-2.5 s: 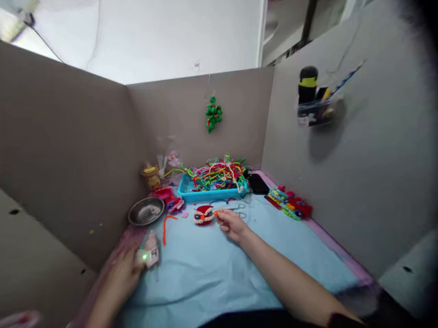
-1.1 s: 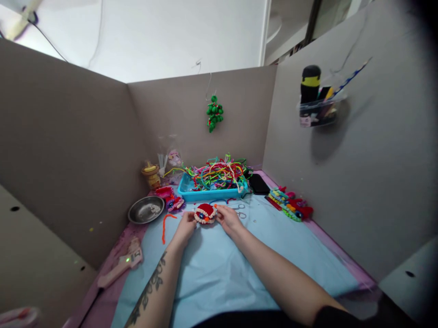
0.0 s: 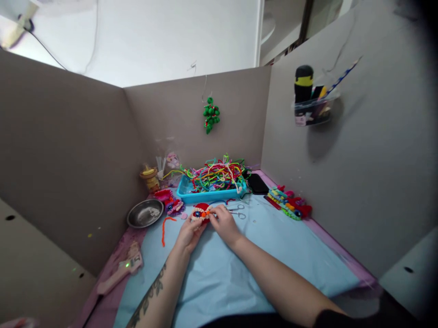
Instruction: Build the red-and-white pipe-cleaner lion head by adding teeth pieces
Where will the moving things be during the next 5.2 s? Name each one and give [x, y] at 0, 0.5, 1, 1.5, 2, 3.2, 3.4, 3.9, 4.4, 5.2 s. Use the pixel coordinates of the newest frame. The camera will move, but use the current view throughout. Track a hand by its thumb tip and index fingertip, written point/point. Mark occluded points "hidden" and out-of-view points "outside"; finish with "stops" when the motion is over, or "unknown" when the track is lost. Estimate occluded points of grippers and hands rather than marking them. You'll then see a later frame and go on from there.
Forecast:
right hand: [212, 214]/[209, 214] [211, 215]/[208, 215] [216, 213]/[211, 213] [212, 215]/[209, 214] [213, 215]/[210, 216] [212, 217]/[208, 217] [212, 216]/[208, 217] [214, 215]/[211, 215] [215, 213]/[212, 215] [213, 218]/[213, 203]

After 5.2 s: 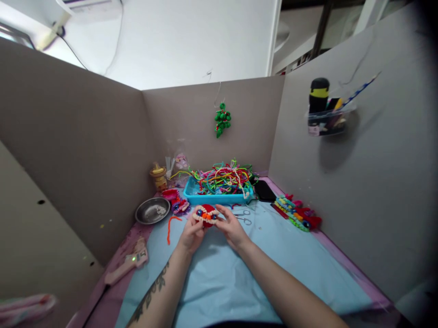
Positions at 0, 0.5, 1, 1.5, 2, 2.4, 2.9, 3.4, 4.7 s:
red-and-white pipe-cleaner lion head: [207, 215] [206, 215] [206, 216] [211, 213] [212, 212] [218, 211] [222, 207] [219, 209] [231, 200]
small orange pipe-cleaner piece: [209, 217] [206, 219] [207, 219] [213, 213] [214, 213] [219, 209] [224, 210] [221, 211] [234, 200]
left hand: [204, 222]/[203, 207] [207, 219]/[193, 206] [205, 218]/[195, 206] [208, 223]/[200, 206] [212, 222]/[202, 205] [210, 220]/[201, 212] [183, 212]/[183, 210] [204, 220]/[205, 214] [162, 192]/[157, 187]
right hand: [216, 222]/[217, 207] [213, 223]/[215, 210] [214, 222]/[216, 211] [221, 218]/[222, 207] [218, 222]/[219, 208] [221, 218]/[225, 209] [228, 217]/[231, 200] [225, 218]/[227, 201] [236, 208]/[240, 203]

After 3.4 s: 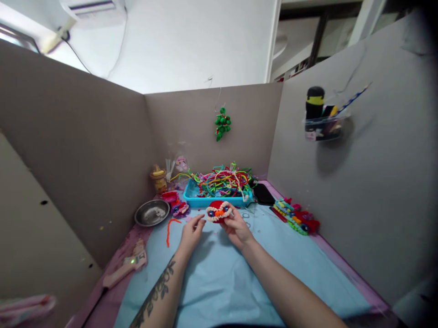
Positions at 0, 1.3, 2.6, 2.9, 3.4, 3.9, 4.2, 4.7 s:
red-and-white pipe-cleaner lion head: [218, 211] [231, 202] [203, 209] [186, 205] [193, 208] [191, 207] [194, 209] [196, 210]
small orange pipe-cleaner piece: [220, 213] [233, 202] [207, 213] [189, 206] [197, 211] [195, 208] [198, 209] [200, 213]
left hand: [204, 221]/[204, 216] [162, 193]/[158, 189] [200, 222]/[197, 209] [186, 216]/[181, 209] [192, 219]/[189, 208] [190, 218]/[186, 207] [193, 221]/[189, 206] [194, 223]/[192, 209]
right hand: [224, 220]/[227, 204] [235, 210]/[239, 206] [217, 224]/[215, 212] [212, 222]/[212, 214] [192, 225]/[190, 224] [256, 188]/[255, 195] [228, 213]/[231, 216] [220, 214]/[221, 206]

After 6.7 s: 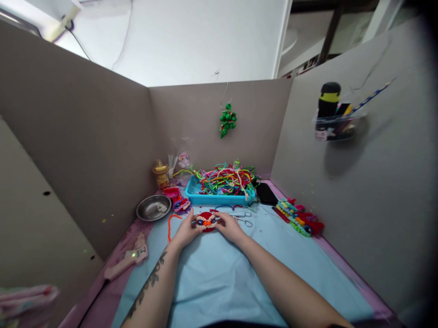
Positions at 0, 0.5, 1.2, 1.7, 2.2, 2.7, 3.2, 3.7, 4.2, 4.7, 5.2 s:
cream pipe cleaner: hidden [240, 175] [244, 186] [247, 182] [220, 208] [212, 217] [215, 225] [216, 224] [216, 227] [216, 228] [213, 220]
left hand: [204, 228]/[196, 207] [185, 208]/[183, 204] [189, 211]/[187, 212] [189, 210]/[187, 211] [217, 215]/[222, 216] [211, 224]/[212, 226] [217, 228]/[218, 226] [217, 227]/[218, 231] [213, 230]/[216, 235] [214, 233]/[217, 239] [213, 229]/[214, 225]
right hand: [217, 225]/[212, 213] [239, 189]/[237, 190] [237, 175]/[240, 172] [247, 162]/[247, 164] [224, 202]/[222, 204] [225, 216]/[224, 211] [219, 225]/[217, 224] [220, 224]/[217, 226] [220, 229]/[214, 229] [221, 228]/[216, 230] [220, 215]/[217, 218]

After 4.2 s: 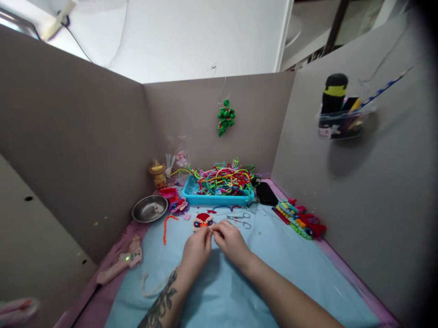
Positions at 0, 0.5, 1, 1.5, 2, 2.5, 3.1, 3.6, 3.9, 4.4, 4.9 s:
cream pipe cleaner: [211, 231] [211, 231] [208, 223] [208, 183] hidden hidden hidden hidden hidden hidden hidden
pale pink pipe cleaner: hidden hidden hidden hidden hidden hidden [211, 176] [209, 173] [208, 171] [189, 163] [189, 161]
left hand: [209, 233]/[212, 238] [210, 236]/[213, 242] [209, 232]/[210, 228] [190, 190]/[192, 186] [209, 189]/[214, 186] [206, 185]/[209, 183] [205, 173]/[207, 178] unknown
right hand: [216, 232]/[210, 232] [218, 231]/[212, 233] [216, 218]/[213, 221] [235, 172]/[233, 173] [216, 183]/[210, 185] [216, 180]/[215, 181] [219, 184]/[218, 184] [219, 184]/[216, 185] [221, 185]/[219, 187] [225, 185]/[225, 188] [226, 170]/[222, 170]

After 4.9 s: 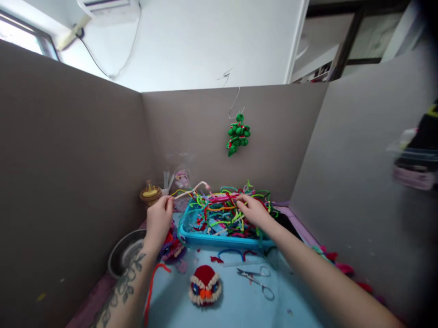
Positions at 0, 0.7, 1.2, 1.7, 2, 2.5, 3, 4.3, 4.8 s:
pale pink pipe cleaner: [191, 190] [214, 269] [210, 291] [210, 294] [205, 302] [207, 309] [217, 318] outside [240, 313]
left hand: [172, 200]/[174, 201] [175, 276]/[178, 267] [152, 317]/[159, 307] [144, 316]/[150, 306] [131, 315]/[139, 308] [129, 319]/[137, 314] outside/[183, 316] outside outside
right hand: [239, 204]/[233, 202] [257, 283]/[247, 276] [268, 284]/[264, 279] [275, 285]/[269, 286] [271, 295]/[274, 307] [275, 304]/[279, 318] [267, 320]/[256, 319] outside [270, 321]/outside

